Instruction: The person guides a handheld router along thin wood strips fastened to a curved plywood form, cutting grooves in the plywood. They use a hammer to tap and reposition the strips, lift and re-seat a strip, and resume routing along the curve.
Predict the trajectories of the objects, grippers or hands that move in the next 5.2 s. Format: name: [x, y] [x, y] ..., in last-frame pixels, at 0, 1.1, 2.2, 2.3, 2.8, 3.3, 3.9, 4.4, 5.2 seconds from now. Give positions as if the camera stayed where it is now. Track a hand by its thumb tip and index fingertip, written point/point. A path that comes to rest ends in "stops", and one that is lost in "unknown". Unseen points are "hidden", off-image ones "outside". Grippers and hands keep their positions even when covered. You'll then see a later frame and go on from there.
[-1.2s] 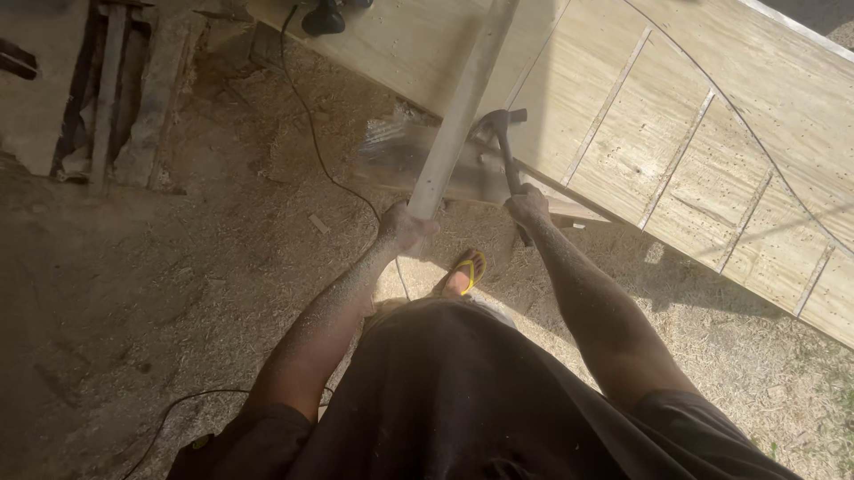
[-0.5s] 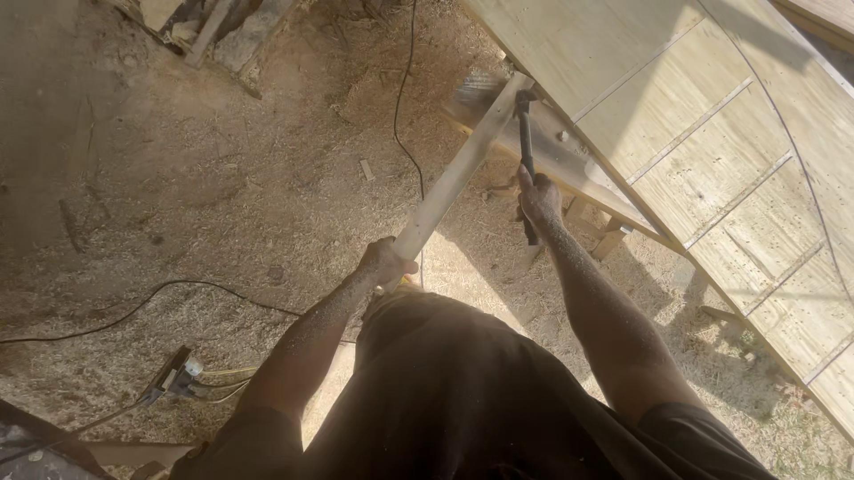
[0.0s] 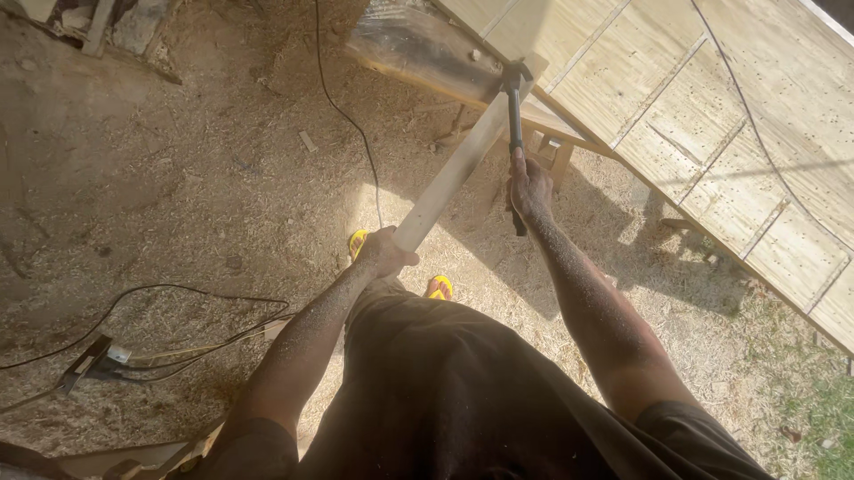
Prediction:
long pale wood strip: [467, 155] [474, 164] [474, 137] [475, 139] [477, 151] [444, 4] outside outside outside
dark claw hammer: [515, 140] [559, 123] [515, 185] [483, 219] [508, 167] [512, 92] [472, 39] outside outside
left hand: [415, 261]/[402, 242] [433, 256]/[415, 235] [426, 219]/[409, 193] [423, 223]/[407, 205] [426, 231]/[432, 196] [392, 123]/[378, 93] [396, 21]/outside outside outside
right hand: [518, 146]/[511, 176] [565, 111]/[542, 146] [510, 215]/[505, 246] [494, 233]/[496, 262] [516, 186]/[508, 218] [511, 102]/[501, 135] [470, 47]/[464, 81] outside/[476, 31] outside/[439, 21]

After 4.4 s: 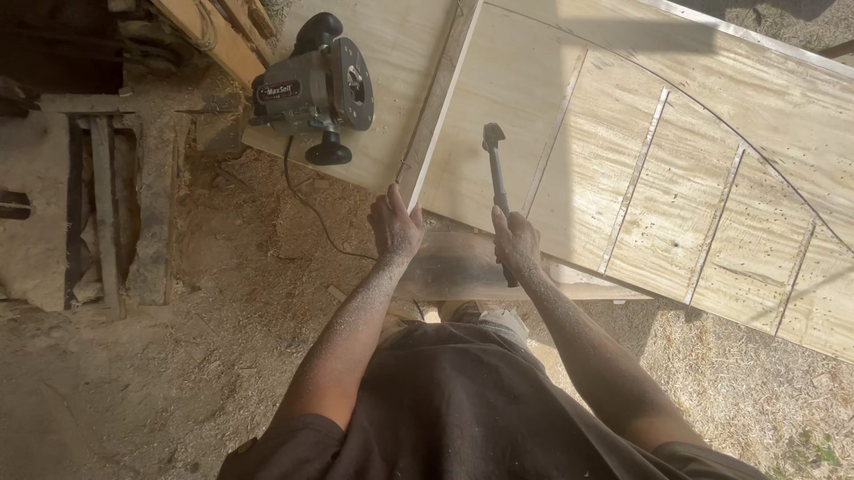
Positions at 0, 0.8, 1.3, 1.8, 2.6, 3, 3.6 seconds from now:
long pale wood strip: [447, 73] [438, 66] [428, 80] [426, 87] stops
dark claw hammer: [499, 193] [465, 194] [450, 202] stops
left hand: [417, 205]/[392, 179] [410, 187]/[383, 154] [403, 201]/[376, 171] stops
right hand: [497, 208]/[500, 233] [461, 206]/[459, 232] [446, 213]/[451, 237] [447, 215]/[452, 240] [446, 215]/[453, 241] [449, 214]/[454, 240] [455, 213]/[457, 243]

